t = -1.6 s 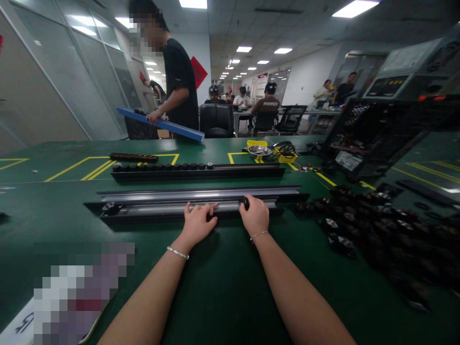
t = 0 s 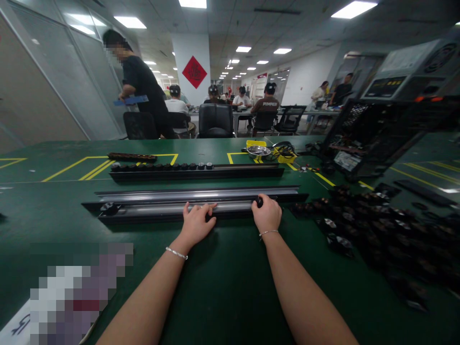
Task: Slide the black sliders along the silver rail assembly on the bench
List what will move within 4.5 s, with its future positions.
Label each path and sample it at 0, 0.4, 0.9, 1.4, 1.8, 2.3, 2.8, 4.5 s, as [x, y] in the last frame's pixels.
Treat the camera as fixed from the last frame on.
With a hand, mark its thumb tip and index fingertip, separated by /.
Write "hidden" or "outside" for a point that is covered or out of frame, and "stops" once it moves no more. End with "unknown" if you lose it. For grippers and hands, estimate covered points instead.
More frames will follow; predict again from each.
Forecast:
black slider block: [259, 202] [265, 201] [271, 201] [278, 201] [281, 201] [283, 201] [293, 201] hidden
left hand: [214, 218]/[210, 218] [214, 219]/[211, 218] [214, 219]/[211, 218] [213, 219]/[211, 218] [214, 218]/[211, 218] [214, 218]/[211, 218] [213, 218]/[210, 217] [131, 205]/[124, 207]
right hand: [257, 202]/[259, 197] [262, 202]/[264, 197] [268, 201]/[270, 196] [274, 201]/[276, 195] [278, 201]/[280, 195] [280, 201]/[282, 195] [288, 202]/[291, 195] [268, 204]/[263, 195]

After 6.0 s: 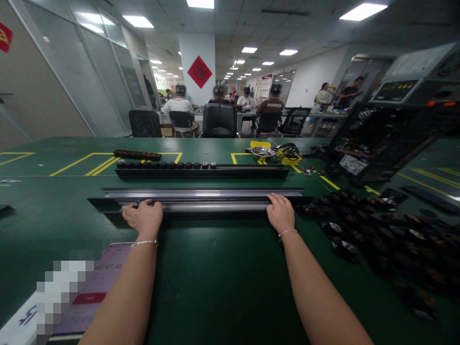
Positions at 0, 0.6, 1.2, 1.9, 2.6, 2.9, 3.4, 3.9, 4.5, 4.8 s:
black slider block: [137, 206] [143, 204] [157, 201] [169, 202] [184, 202] [191, 202] [198, 203] [205, 203] [208, 203] [210, 203]
left hand: [157, 203]/[151, 201] [160, 202]/[155, 201] [161, 203]/[155, 198] [174, 203]/[163, 196] [187, 203]/[181, 198] [194, 203]/[188, 198] [200, 204]/[195, 198] [205, 206]/[202, 199] stops

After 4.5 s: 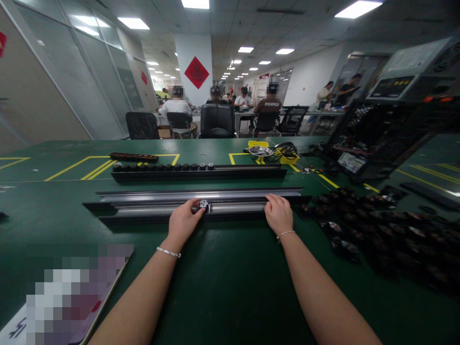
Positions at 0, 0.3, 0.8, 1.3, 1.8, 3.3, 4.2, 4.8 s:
black slider block: [204, 206] [206, 206] [208, 206] [210, 206] [215, 206] [218, 206] [222, 205] [224, 205]
left hand: [202, 209]/[199, 201] [203, 209]/[201, 202] [197, 213]/[201, 205] [199, 215]/[204, 208] [201, 219]/[209, 207] [202, 226]/[211, 205] stops

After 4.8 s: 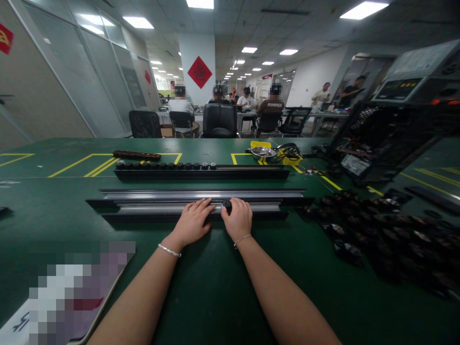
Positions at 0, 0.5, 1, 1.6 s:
black slider block: [226, 205] [230, 204] [235, 204] [241, 205]
right hand: [225, 207]/[229, 200] [229, 207]/[231, 200] [233, 207]/[236, 200] [238, 205]/[242, 201]

